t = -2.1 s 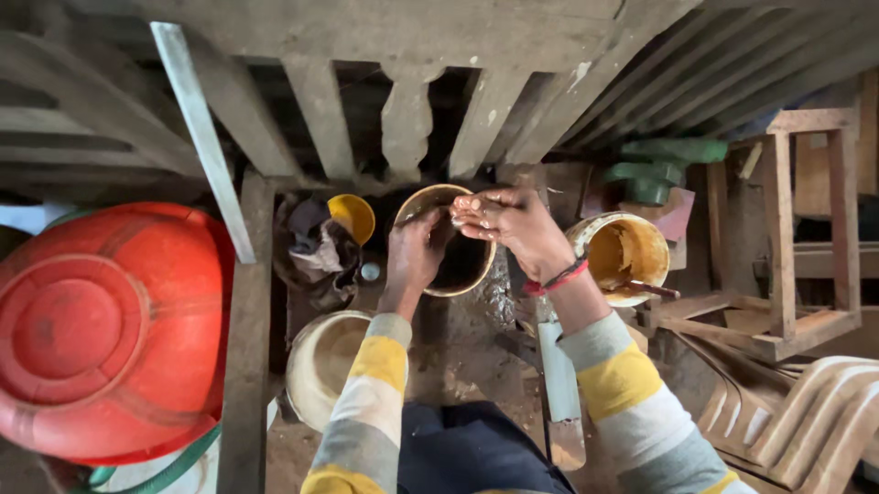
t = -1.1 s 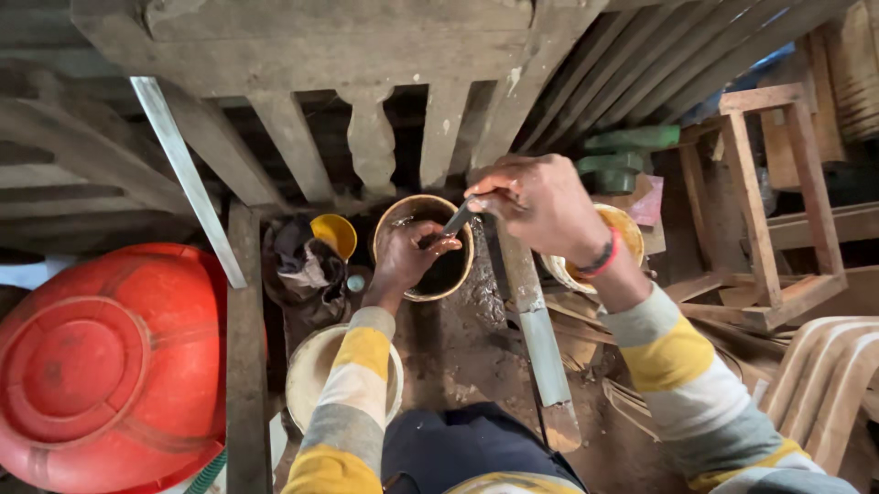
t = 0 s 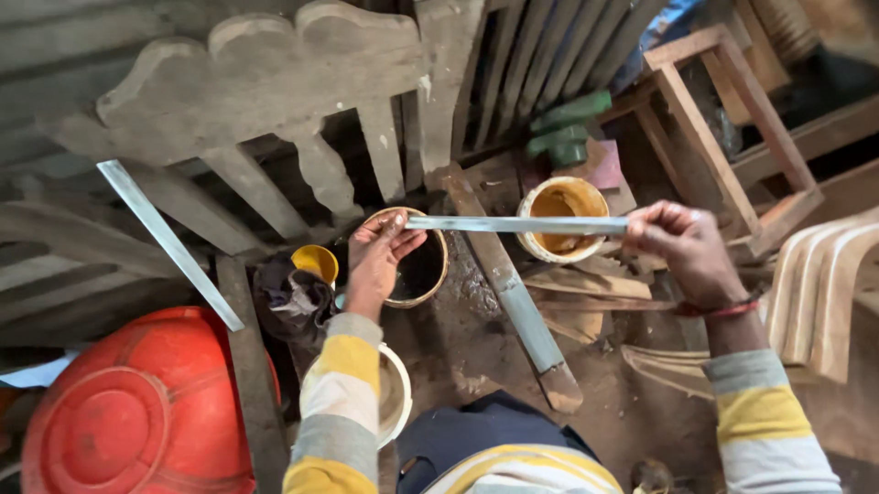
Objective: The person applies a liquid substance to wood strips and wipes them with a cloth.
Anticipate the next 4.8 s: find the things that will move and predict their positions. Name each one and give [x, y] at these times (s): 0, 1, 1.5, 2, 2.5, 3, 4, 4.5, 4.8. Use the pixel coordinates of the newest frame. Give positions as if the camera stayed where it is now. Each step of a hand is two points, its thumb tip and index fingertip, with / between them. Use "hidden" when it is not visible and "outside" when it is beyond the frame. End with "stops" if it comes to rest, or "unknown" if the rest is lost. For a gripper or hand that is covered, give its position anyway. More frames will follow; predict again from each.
long flat steel blade: [519, 225] [535, 312] [518, 287] [526, 286] [533, 281] [528, 282] [536, 280] [529, 286] [531, 292]
left hand: [398, 218]/[406, 217] [505, 255]/[469, 208] [499, 250]/[493, 237] [510, 268]/[507, 250] [536, 296]/[530, 287] [541, 297]/[531, 294] [544, 300]/[535, 288] [518, 266]/[516, 269] [496, 241]/[498, 248]
right hand: [634, 228]/[629, 226] [568, 336]/[539, 351] [559, 341]/[545, 339] [560, 348]/[554, 335] [563, 332]/[556, 327] [557, 336]/[549, 323] [558, 342]/[552, 323] [559, 346]/[553, 325] [563, 351]/[558, 329]

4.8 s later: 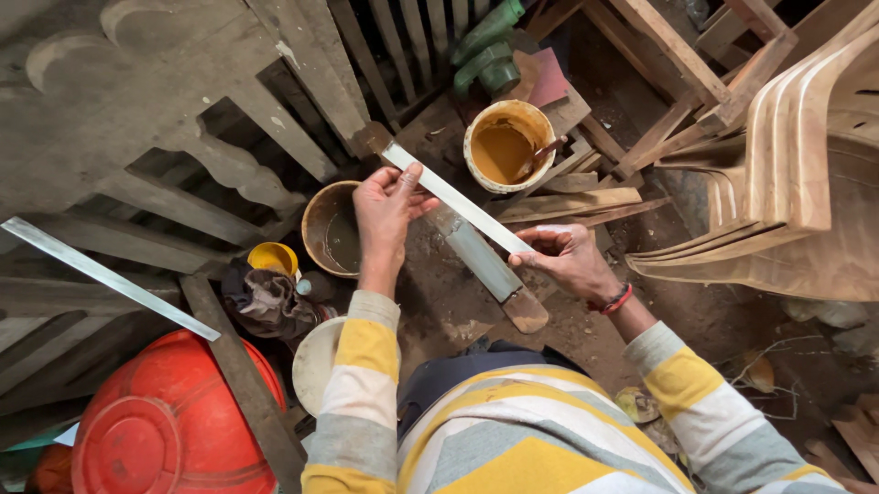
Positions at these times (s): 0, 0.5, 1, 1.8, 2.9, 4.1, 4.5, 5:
long flat steel blade: [468, 210] [470, 208] [497, 198] [512, 204] [489, 237] [495, 241] [518, 252] [516, 249]
left hand: [417, 167]/[423, 173] [394, 155]/[411, 161] [354, 204]/[363, 211] [459, 219]/[475, 227] [441, 195]/[437, 201] [456, 228]/[445, 208] [461, 220]/[463, 207] [467, 218]/[467, 209]
right hand: [515, 260]/[509, 241] [519, 255]/[513, 240] [531, 239]/[532, 232] [548, 239]/[545, 234] [532, 276]/[527, 277] [534, 277]/[532, 248] [551, 269]/[535, 261] [550, 273]/[541, 255]

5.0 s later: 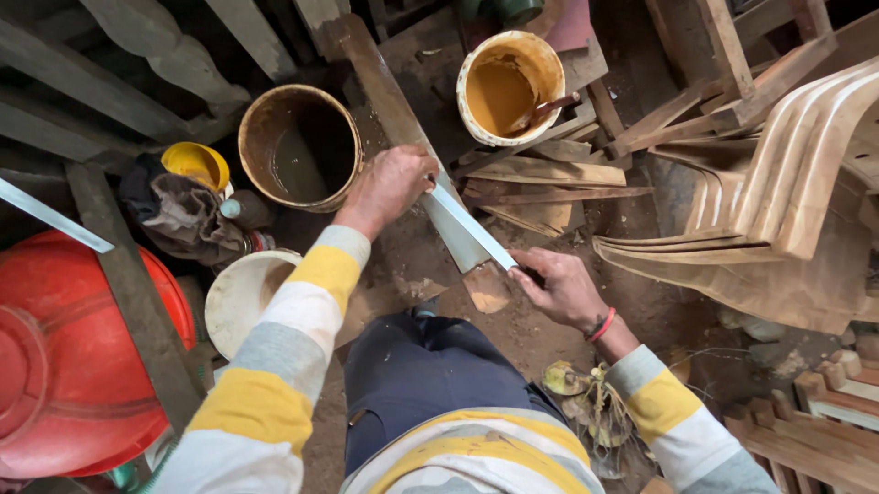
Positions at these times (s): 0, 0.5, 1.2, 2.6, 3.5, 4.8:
long flat steel blade: [481, 236] [470, 230] [496, 279] [425, 171] [476, 265] [486, 288]
left hand: [429, 185]/[431, 173] [429, 180]/[430, 173] [448, 224]/[461, 221] [391, 112]/[400, 118] [437, 189]/[437, 203] [447, 213]/[448, 219]
right hand: [513, 273]/[507, 249] [501, 275]/[486, 237] [534, 326]/[513, 280] [464, 238]/[450, 188] [511, 320]/[495, 269] [523, 343]/[507, 291]

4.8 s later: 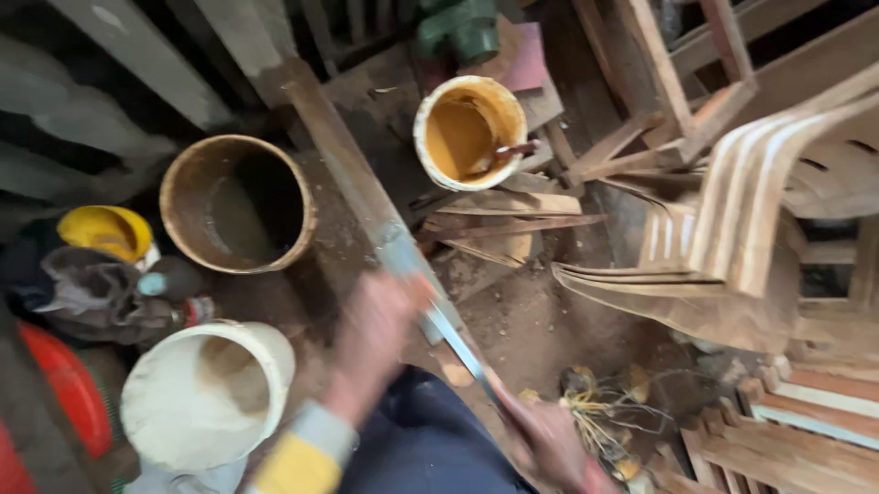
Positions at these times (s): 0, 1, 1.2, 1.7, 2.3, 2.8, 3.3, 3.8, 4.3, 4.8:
long flat steel blade: [463, 353] [379, 208] [437, 318] [383, 214] [374, 205] [401, 250] [457, 341] [446, 336] [382, 225] [375, 221]
left hand: [415, 275]/[417, 280] [334, 146]/[336, 136] [380, 234]/[386, 244] [332, 145]/[341, 136] [326, 143]/[331, 134] [350, 197]/[355, 189] [399, 281]/[408, 273] [387, 279]/[399, 268] [330, 161]/[337, 156] [332, 165]/[339, 160]
right hand: [505, 406]/[485, 353] [412, 255]/[394, 218] [474, 360]/[449, 314] [422, 267]/[402, 227] [411, 252]/[392, 215] [451, 308]/[427, 266] [497, 380]/[472, 346] [488, 375]/[460, 335] [423, 276]/[403, 242] [417, 273]/[396, 235]

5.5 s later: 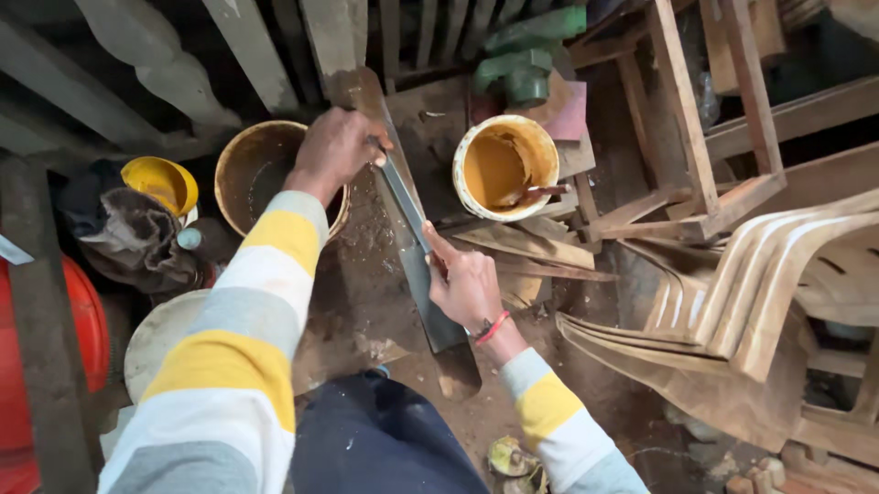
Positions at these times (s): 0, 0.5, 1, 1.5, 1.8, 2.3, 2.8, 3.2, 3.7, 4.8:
long flat steel blade: [413, 217] [442, 283] [470, 381] [450, 334] [447, 283] [466, 379] [440, 312] [419, 229] [460, 215] [437, 291]
left hand: [385, 153]/[391, 150] [400, 215]/[412, 218] [427, 302]/[437, 303] [409, 259]/[420, 260] [404, 215]/[414, 218] [427, 315]/[437, 313] [400, 238]/[411, 237] [393, 160]/[405, 153] [472, 245]/[462, 211] [287, 177]/[282, 166]
right hand: [439, 273]/[427, 231] [472, 342]/[457, 293] [499, 426]/[481, 372] [478, 380]/[464, 331] [477, 344]/[462, 297] [501, 429]/[483, 378] [469, 359]/[455, 313] [451, 290]/[439, 245] [463, 293]/[476, 258] [474, 361]/[484, 321]

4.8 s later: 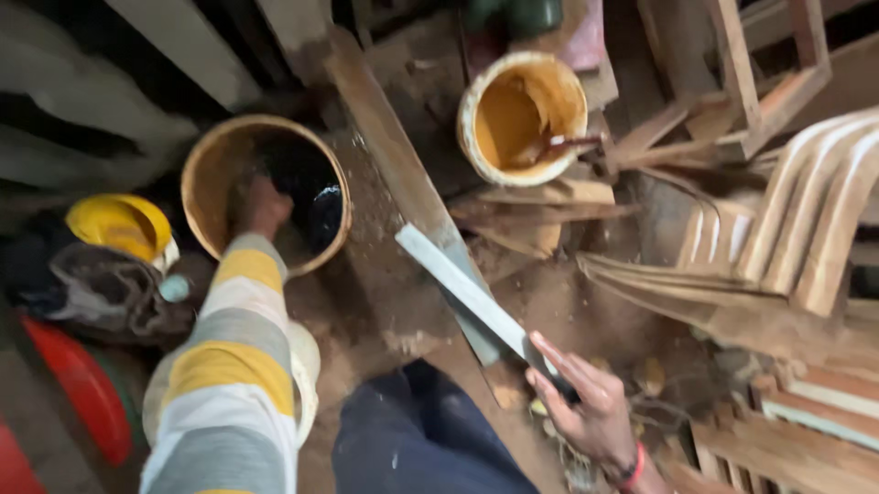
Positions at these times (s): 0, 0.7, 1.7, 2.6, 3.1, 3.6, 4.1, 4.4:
long flat steel blade: [481, 305] [488, 327] [490, 338] [462, 286] [454, 252] [490, 316] [514, 406] [448, 265]
left hand: [284, 182]/[277, 170] [445, 312]/[446, 287] [428, 293]/[436, 290] [402, 240]/[403, 237] [390, 201]/[395, 198] [428, 276]/[433, 269] [443, 361]/[456, 345] [374, 208]/[387, 201]
right hand: [534, 376]/[539, 334] [539, 391]/[531, 356] [532, 387]/[520, 357] [511, 335]/[497, 306] [499, 304]/[487, 276] [533, 370]/[519, 345] [558, 450]/[540, 416] [485, 303]/[470, 276]

